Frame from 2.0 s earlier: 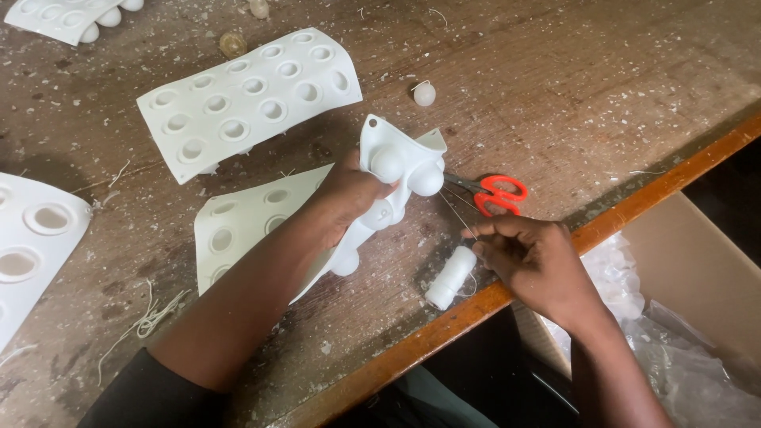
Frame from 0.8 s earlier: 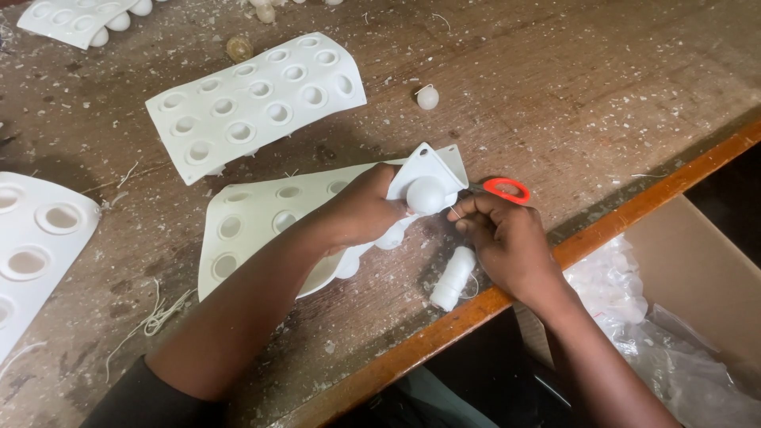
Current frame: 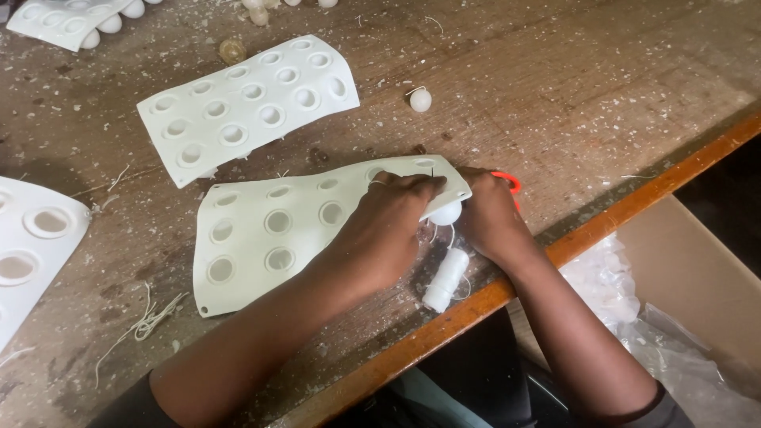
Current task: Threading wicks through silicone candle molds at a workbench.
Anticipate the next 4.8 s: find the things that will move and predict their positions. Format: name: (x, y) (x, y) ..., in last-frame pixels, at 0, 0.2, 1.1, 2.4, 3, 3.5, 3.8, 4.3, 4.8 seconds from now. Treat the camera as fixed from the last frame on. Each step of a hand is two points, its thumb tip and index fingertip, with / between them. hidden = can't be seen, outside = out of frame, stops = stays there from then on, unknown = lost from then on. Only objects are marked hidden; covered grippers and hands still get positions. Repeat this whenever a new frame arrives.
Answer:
white silicone sphere mold: (323, 226) (326, 224) (330, 224) (337, 218) (360, 231) stops
long metal needle: (433, 174) (433, 170) (446, 180) (462, 173) (334, 249) hidden hidden hidden hidden
short white wick: (451, 235) (451, 235) hidden (516, 147) (313, 226) (437, 256) hidden hidden hidden
left hand: (405, 229)/(437, 184) (405, 236)/(431, 191) (405, 262)/(431, 208) (438, 269)/(435, 197) (292, 204)/(309, 217) (98, 268)/(103, 270) (134, 303)/(137, 301) (165, 319)/(165, 304) (152, 317)/(152, 295)
right hand: (449, 202)/(442, 189) (446, 204)/(446, 193) (471, 187)/(459, 168) (483, 162)/(484, 158) (330, 244)/(329, 248) (223, 297)/(206, 290) (207, 291)/(173, 276) (208, 291)/(195, 282) (204, 275)/(207, 283)

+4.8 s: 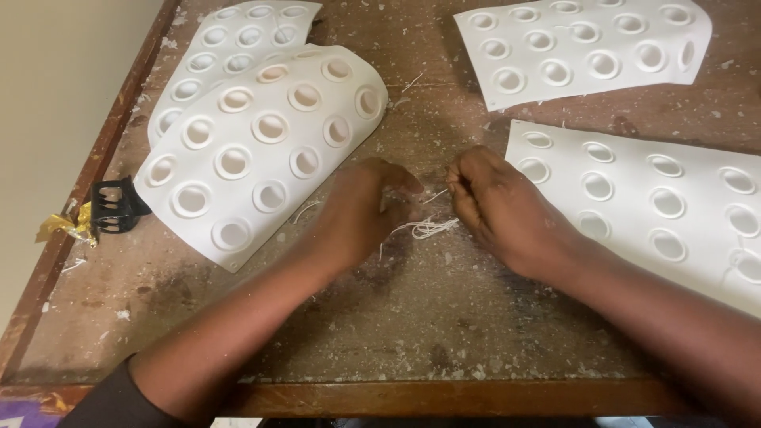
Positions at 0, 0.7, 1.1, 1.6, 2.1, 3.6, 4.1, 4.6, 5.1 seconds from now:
short white wick: (435, 195) (432, 194) (438, 190) (439, 187) (438, 193) (445, 184) (437, 181) (441, 176) (437, 187)
left hand: (414, 210)/(418, 192) (429, 195)/(413, 209) (431, 190)/(446, 200) (448, 192)/(466, 210) (447, 201)/(467, 215) (438, 180)/(443, 178) (423, 175)/(425, 171) (435, 179)/(441, 174) (425, 174)/(427, 186)
right hand: (466, 190)/(469, 198) (435, 210)/(425, 180) (458, 180)/(450, 177) (451, 188)/(439, 185) (452, 192)/(442, 187) (448, 190)/(438, 195) (442, 196)/(436, 206) (448, 193)/(440, 201) (465, 195)/(452, 180)

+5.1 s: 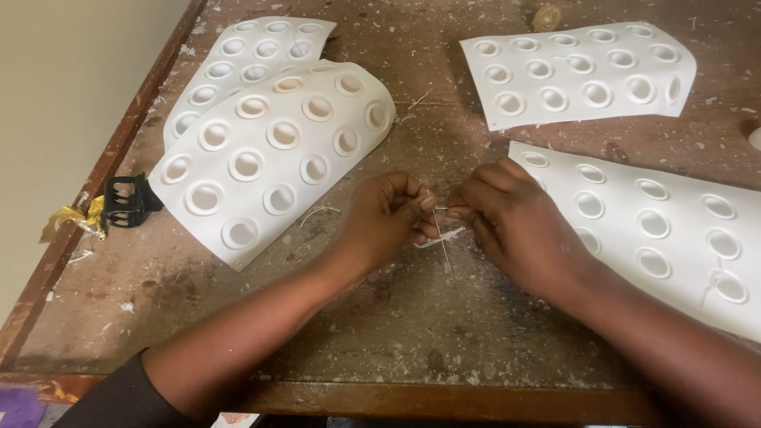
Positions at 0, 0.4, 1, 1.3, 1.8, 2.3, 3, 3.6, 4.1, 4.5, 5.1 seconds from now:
white silicone sphere mold: (648, 228) (648, 228) (648, 228) (648, 228) (662, 234) (689, 218) (653, 173) (642, 178) (647, 183) (651, 188) (645, 191)
long metal needle: (442, 240) (437, 224) (446, 217) (540, 172) (603, 297) (591, 282) (649, 114) (536, 272) stops
short white wick: (442, 208) (435, 199) (442, 199) (509, 268) (620, 385) (606, 354) (577, 356) (554, 358) (553, 357) (559, 358) (549, 331)
left hand: (431, 195)/(432, 206) (443, 218)/(438, 229) (440, 212)/(451, 210) (432, 232)/(462, 202) (509, 224)/(535, 202) (551, 151)/(533, 189) (532, 185)/(529, 190) (520, 191)/(518, 194) (525, 193)/(524, 196) (527, 224)/(521, 208) (525, 248)/(527, 220)
right hand: (470, 218)/(458, 203) (474, 189)/(460, 163) (473, 207)/(461, 206) (561, 221)/(558, 210) (620, 366)/(608, 345) (603, 334)/(594, 303) (654, 174)/(652, 153) (547, 324)/(539, 293) (545, 324)/(542, 302) (549, 319)/(542, 296) (540, 289)/(536, 274)

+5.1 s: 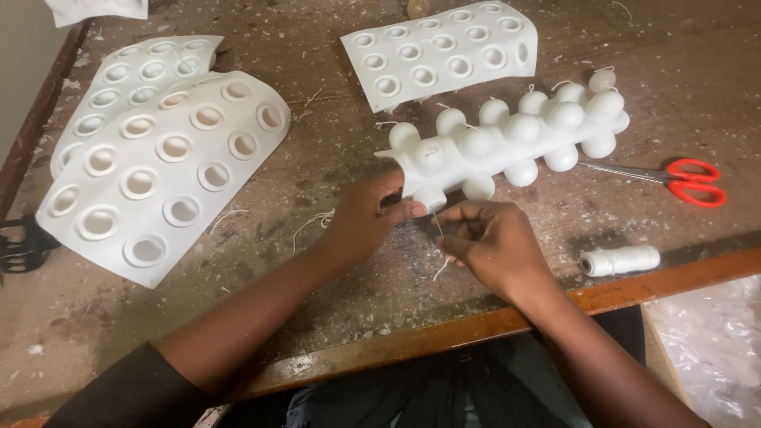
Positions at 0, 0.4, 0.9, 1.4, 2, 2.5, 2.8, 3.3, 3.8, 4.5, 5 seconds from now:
white silicone sphere mold: (505, 143) (506, 149) (516, 146) (498, 157) (561, 183) (564, 211) (570, 213) (568, 238) (567, 238) (572, 234) (547, 242)
long metal needle: (439, 228) (440, 229) hidden hidden hidden (455, 204) (463, 221) (470, 220) (468, 215) (511, 162) (429, 196)
short white wick: (442, 269) (441, 258) (438, 265) (438, 265) (438, 265) (438, 265) hidden hidden hidden (483, 183) (429, 166)
left hand: (424, 209)/(424, 185) (436, 230)/(434, 208) (439, 248)/(439, 230) (437, 245)/(439, 226) (438, 227)/(444, 200) (439, 233)/(454, 216) (439, 246)/(453, 238) (431, 257)/(443, 249) (442, 248)/(440, 251) (430, 243)/(449, 241) (408, 217)/(412, 195)
right hand: (443, 243)/(439, 232) (444, 233)/(445, 230) (411, 199)/(375, 201) (431, 174)/(388, 183) (542, 206)/(494, 206) (516, 281)/(519, 260) (533, 293)/(524, 266) (515, 219)/(505, 244) (473, 223)/(462, 216) (512, 163)/(512, 166) (457, 168)/(447, 168)

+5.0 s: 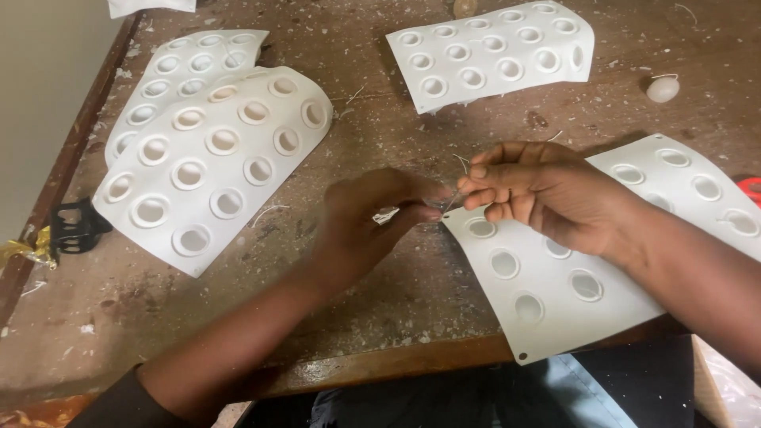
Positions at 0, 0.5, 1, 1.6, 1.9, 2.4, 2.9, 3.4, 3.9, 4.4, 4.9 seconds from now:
bundle of cut white wicks: (385, 215) (385, 215) (370, 219) (385, 192) (349, 192) stops
short white wick: hidden hidden (345, 211) (360, 202) (345, 174) (349, 169) (362, 180) stops
left hand: (436, 215)/(441, 192) (345, 158)/(353, 149) (349, 229)/(350, 225) (347, 220)/(349, 226) (367, 175)/(370, 181) (360, 178)/(376, 175) (377, 191)/(395, 195) (380, 195)/(401, 204) (384, 191)/(400, 203) (381, 189)/(398, 204) (381, 191)/(397, 210)
right hand: (489, 166)/(478, 165) (388, 204)/(386, 202) (382, 224)/(384, 217) (410, 191)/(381, 179) (384, 179)/(361, 179) (396, 174)/(391, 178) (390, 164)/(382, 164) (380, 177)/(378, 187) stops

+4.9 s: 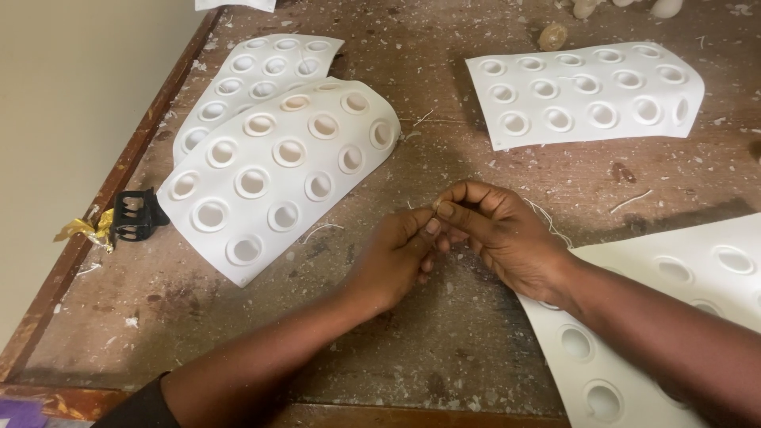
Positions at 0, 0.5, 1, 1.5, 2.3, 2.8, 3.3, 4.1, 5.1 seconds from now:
white silicone sphere mold: (672, 331) (672, 331) (672, 331) (672, 331) (672, 331) (672, 331) (672, 331) (672, 331) (734, 250)
long metal needle: hidden hidden hidden hidden hidden hidden (447, 250) (436, 209) outside
short white wick: (420, 212) (415, 217) (414, 216) (439, 209) (447, 208) (442, 202) (447, 202) (440, 204) outside
left hand: (442, 222)/(455, 242) (440, 220)/(430, 220) (435, 219)/(427, 213) (424, 206)/(424, 210) (429, 205)/(427, 209) (436, 208)/(432, 206) (436, 211)/(435, 223) (423, 214)/(435, 203) (588, 243)/(588, 228)
right hand: (445, 209)/(434, 215) (444, 211)/(436, 224) (441, 219)/(431, 227) (436, 223)/(425, 225) (440, 214)/(430, 221) (441, 217)/(431, 220) (454, 199)/(448, 206) (457, 205)/(450, 198) outside

